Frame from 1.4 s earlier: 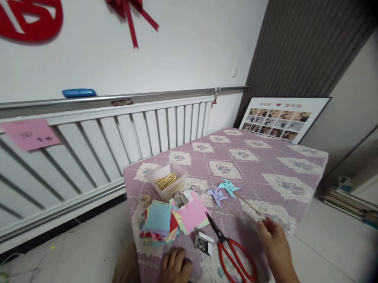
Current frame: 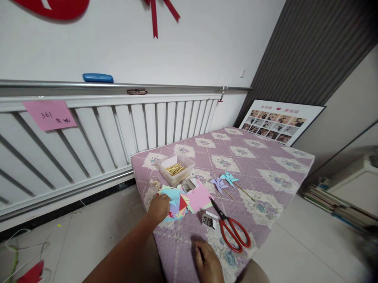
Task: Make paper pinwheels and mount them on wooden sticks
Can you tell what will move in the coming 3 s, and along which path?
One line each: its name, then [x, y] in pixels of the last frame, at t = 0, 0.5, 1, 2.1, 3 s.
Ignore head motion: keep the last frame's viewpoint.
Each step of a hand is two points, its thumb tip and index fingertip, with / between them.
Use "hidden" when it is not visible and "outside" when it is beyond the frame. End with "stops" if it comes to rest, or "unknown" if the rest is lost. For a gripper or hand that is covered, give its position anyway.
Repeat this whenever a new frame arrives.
light blue paper square: [171, 196] [169, 191] [194, 230] [207, 253] [192, 241]
left hand: [169, 204]/[171, 202] [165, 196]/[168, 197] [177, 236]/[190, 232] [202, 246]/[202, 244] unknown
right hand: [197, 247]/[193, 246] [196, 247]/[193, 246] [205, 248]/[198, 235] [215, 255]/[207, 252] [213, 254]/[210, 253]

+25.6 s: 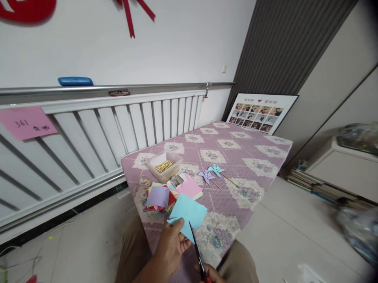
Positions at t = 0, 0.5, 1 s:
light blue paper square: [187, 215] [185, 223] [183, 228]

